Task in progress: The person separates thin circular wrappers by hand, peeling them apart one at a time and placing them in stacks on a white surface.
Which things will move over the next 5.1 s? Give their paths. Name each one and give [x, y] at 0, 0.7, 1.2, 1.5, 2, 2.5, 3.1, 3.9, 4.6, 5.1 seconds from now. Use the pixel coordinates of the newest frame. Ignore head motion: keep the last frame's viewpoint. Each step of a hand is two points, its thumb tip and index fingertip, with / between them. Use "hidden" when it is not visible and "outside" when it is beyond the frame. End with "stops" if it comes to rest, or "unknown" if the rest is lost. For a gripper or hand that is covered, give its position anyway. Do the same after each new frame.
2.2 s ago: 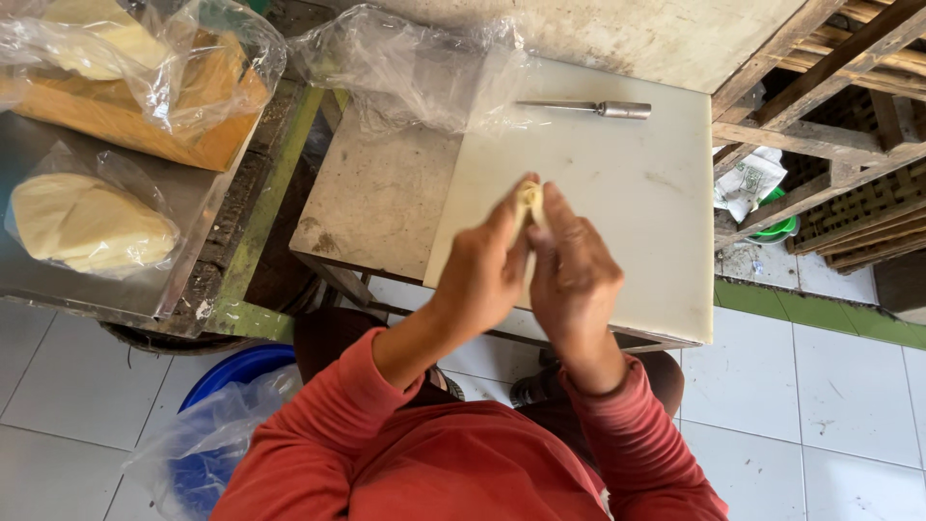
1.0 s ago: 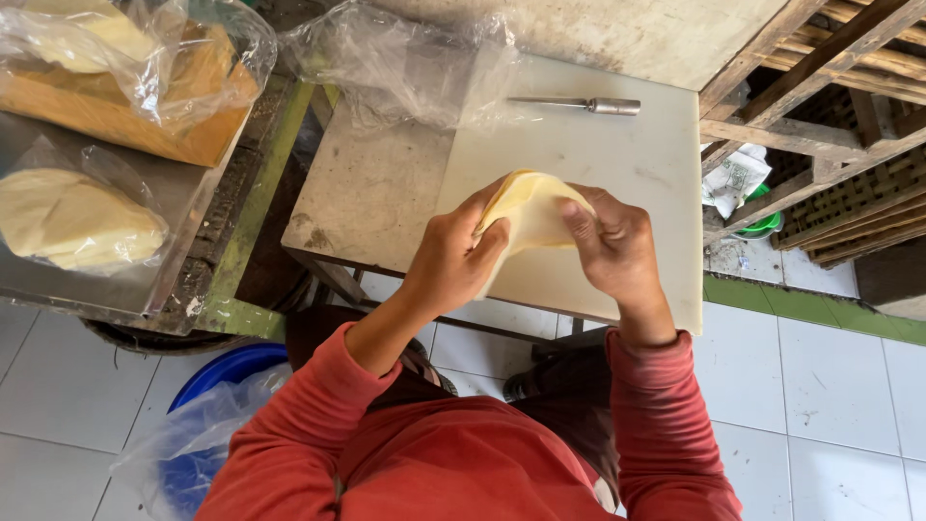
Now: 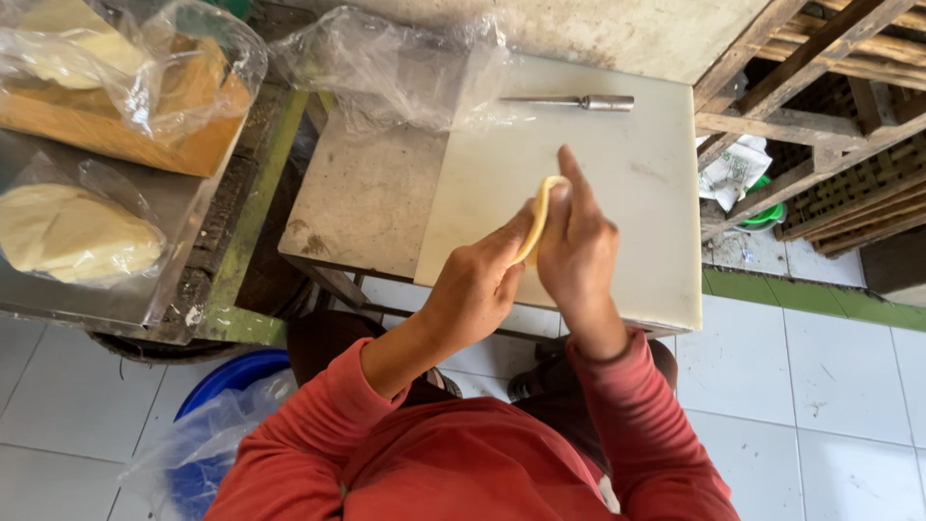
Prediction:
stack of round yellow wrappers: [541, 217] [506, 251] [503, 235] [518, 210] [497, 236] [495, 216] [488, 242] [508, 209] [491, 222] [433, 211]
left hand: [513, 252]/[524, 189] [490, 241]/[496, 197] [492, 220]/[494, 178] [511, 236]/[515, 179] [489, 229]/[494, 189] [497, 235]/[497, 177] [438, 221]/[460, 210] [487, 232]/[468, 201] [458, 217]/[470, 215] [390, 195]/[400, 192]
right hand: [543, 205]/[555, 164] [548, 210]/[530, 189] [535, 212]/[529, 186] [530, 207]/[541, 161] [528, 211]/[536, 166] [516, 217]/[525, 182] [450, 186]/[450, 164] [495, 214]/[484, 220] [498, 195]/[490, 203] [609, 189]/[586, 184]

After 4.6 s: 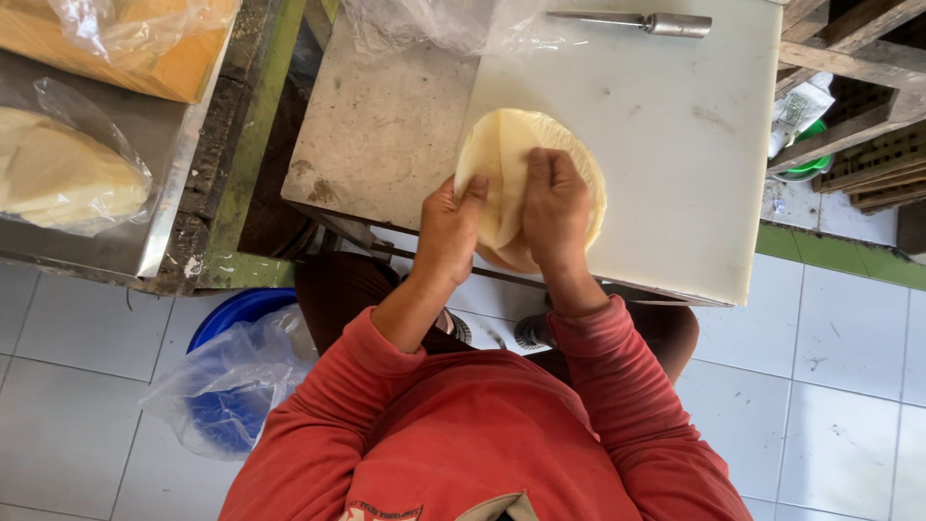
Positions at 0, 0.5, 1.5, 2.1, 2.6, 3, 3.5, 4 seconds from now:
stack of round yellow wrappers: [524, 185] [453, 162] [423, 163] [445, 172] [435, 175] stops
thin round wrapper: hidden [596, 176] [640, 184] stops
left hand: [485, 176]/[498, 172] [402, 140]/[414, 135] [374, 141]/[375, 128] [357, 191]/[382, 177] [371, 214]/[379, 205] [376, 208]/[383, 204] stops
right hand: [537, 153]/[525, 160] [673, 151]/[645, 142] [587, 237]/[593, 228] [441, 233]/[447, 212] [384, 230]/[393, 217] [383, 215]/[390, 208] stops

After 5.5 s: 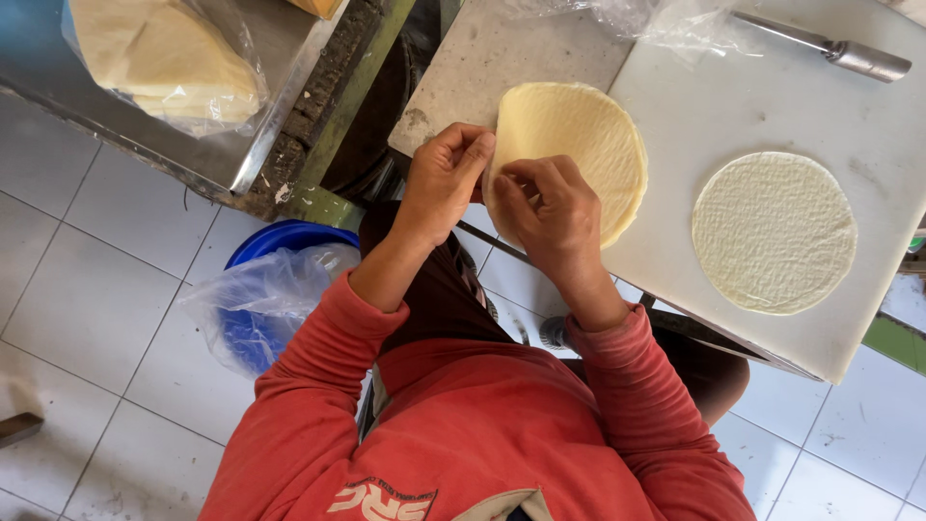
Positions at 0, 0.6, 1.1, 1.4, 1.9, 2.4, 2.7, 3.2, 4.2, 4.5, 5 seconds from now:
stack of round yellow wrappers: [569, 156] [569, 157] [572, 162] [574, 164] [573, 160] [590, 161] [605, 164] [604, 166] [610, 170] stops
left hand: [488, 137]/[499, 143] [493, 132]/[491, 145] [509, 140]/[503, 147] [507, 141]/[499, 146] [513, 144]/[507, 147] [533, 165]/[531, 144] [537, 173]/[538, 162] [534, 160]/[535, 164] [540, 180]/[543, 165] [543, 187]/[551, 164] [544, 176]/[545, 165]
right hand: [502, 181]/[510, 171] [506, 182]/[510, 172] [522, 140]/[525, 143] [526, 135]/[523, 146] [527, 162]/[522, 158] [541, 178]/[538, 166] [541, 185]/[547, 170] [546, 186]/[552, 168] [563, 181]/[549, 180] [566, 184]/[552, 179] [558, 184]/[553, 181]

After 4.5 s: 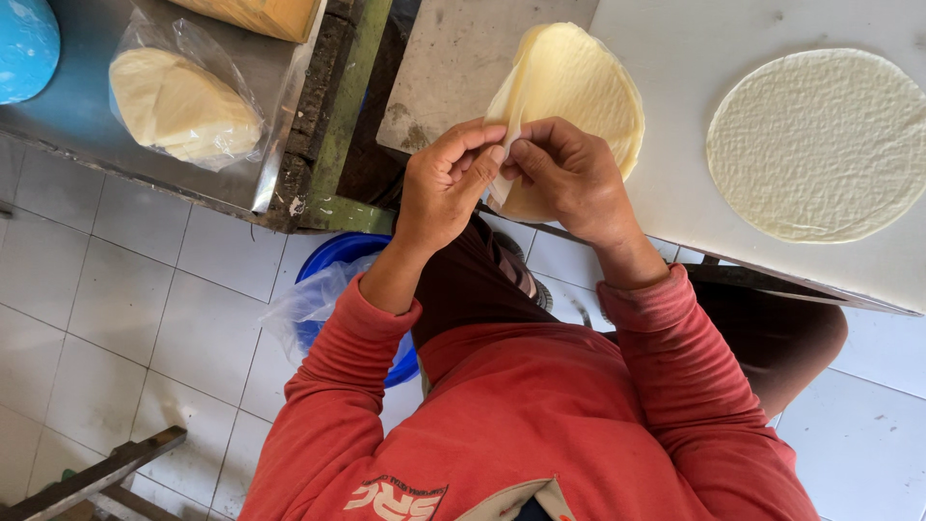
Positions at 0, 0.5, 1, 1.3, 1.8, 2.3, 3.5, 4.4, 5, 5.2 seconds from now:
stack of round yellow wrappers: [567, 116] [568, 112] [569, 110] [564, 109] [571, 121] [575, 137] [522, 97] [581, 77] [567, 96] [567, 104]
thin round wrapper: hidden hidden hidden hidden hidden hidden outside [795, 143] [789, 151] [772, 145]
left hand: [499, 155]/[503, 130] [498, 144]/[498, 133] [510, 137]/[488, 124] [491, 116]/[474, 121] [500, 122]/[485, 114] [532, 105]/[521, 115] [475, 27]/[510, 16] [520, 5]/outside [513, 36]/[564, 13] [507, 44]/[560, 20]
right hand: [520, 146]/[508, 144] [514, 148]/[513, 146] [516, 147]/[515, 147] [521, 149]/[517, 150] [540, 109]/[542, 114] [538, 114]/[549, 120] outside [695, 172]/[714, 169] [795, 177]/[810, 175] [878, 144]/[895, 145]

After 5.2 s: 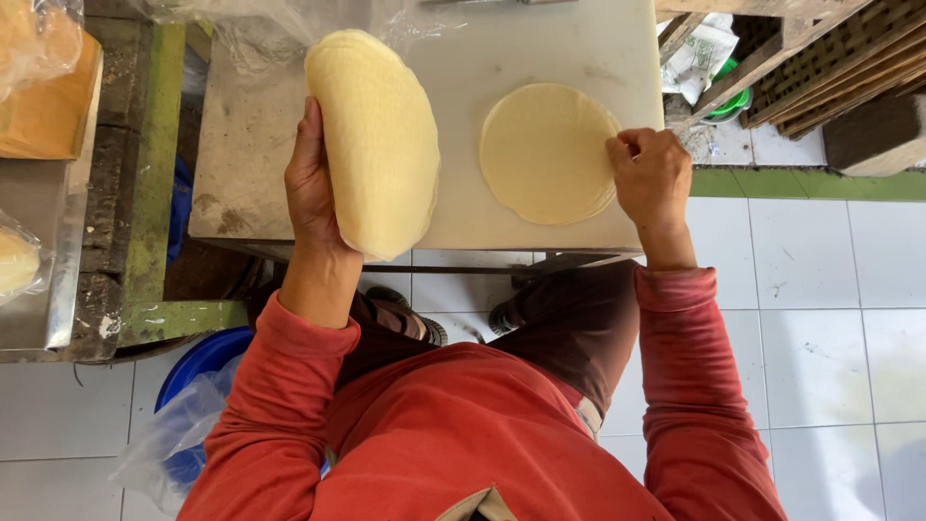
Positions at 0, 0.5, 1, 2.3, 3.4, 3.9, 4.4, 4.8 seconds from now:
stack of round yellow wrappers: [375, 145] [379, 151] [387, 150] [352, 197] [370, 194] [366, 173] [340, 175] [247, 170]
thin round wrapper: hidden hidden hidden hidden hidden [396, 194] [553, 181] [719, 92]
left hand: [306, 103]/[346, 79] [312, 112]/[348, 91] [321, 114]/[363, 94] [297, 236]/[313, 222] [321, 221]/[324, 205] [348, 192]/[364, 193] [235, 160]/[265, 127] [164, 161]/[197, 119]
right hand: [612, 139]/[622, 138] [615, 143]/[622, 149] [618, 138]/[628, 142] [319, 252]/[323, 237] [328, 211]/[339, 207] [381, 165]/[385, 175] [622, 163]/[601, 126] [703, 75]/[694, 74]

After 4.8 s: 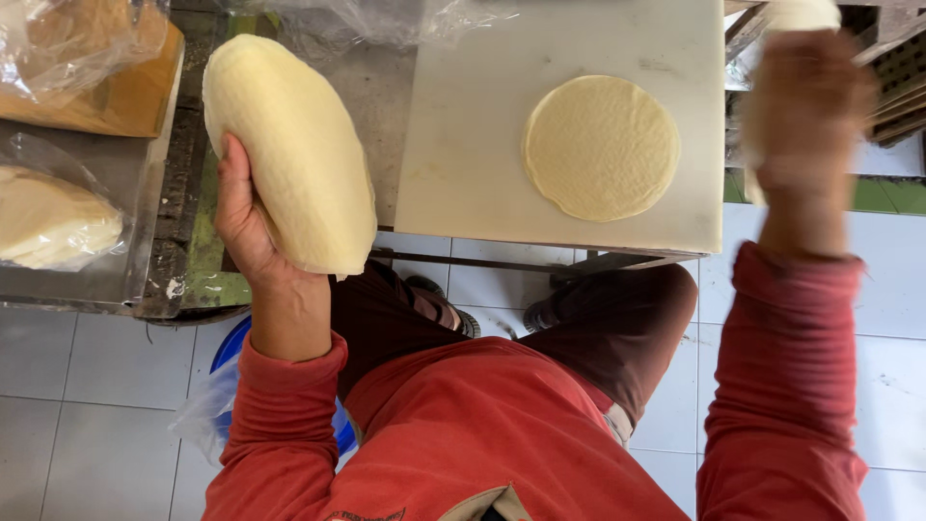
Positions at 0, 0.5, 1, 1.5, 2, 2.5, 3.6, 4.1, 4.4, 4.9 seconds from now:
stack of round yellow wrappers: [292, 153] [296, 149] [325, 146] [350, 136] [420, 159] [410, 173] [411, 167] stops
thin round wrapper: [781, 87] [601, 143] stops
left hand: [218, 142]/[250, 103] [229, 136]/[258, 100] [257, 134]/[283, 101] [284, 118]/[319, 85] [347, 162]/[369, 139] [384, 232]/[391, 211] [389, 237]/[395, 228] [384, 233]/[396, 231] [385, 233]/[395, 230] [398, 241]/[393, 233]
right hand: [765, 67]/[754, 66] [546, 175]/[565, 180] [536, 186]/[553, 186] [567, 206]/[573, 198] [557, 216]/[565, 208] [396, 242]/[384, 224] [401, 246]/[400, 224] [403, 245]/[400, 232] stops

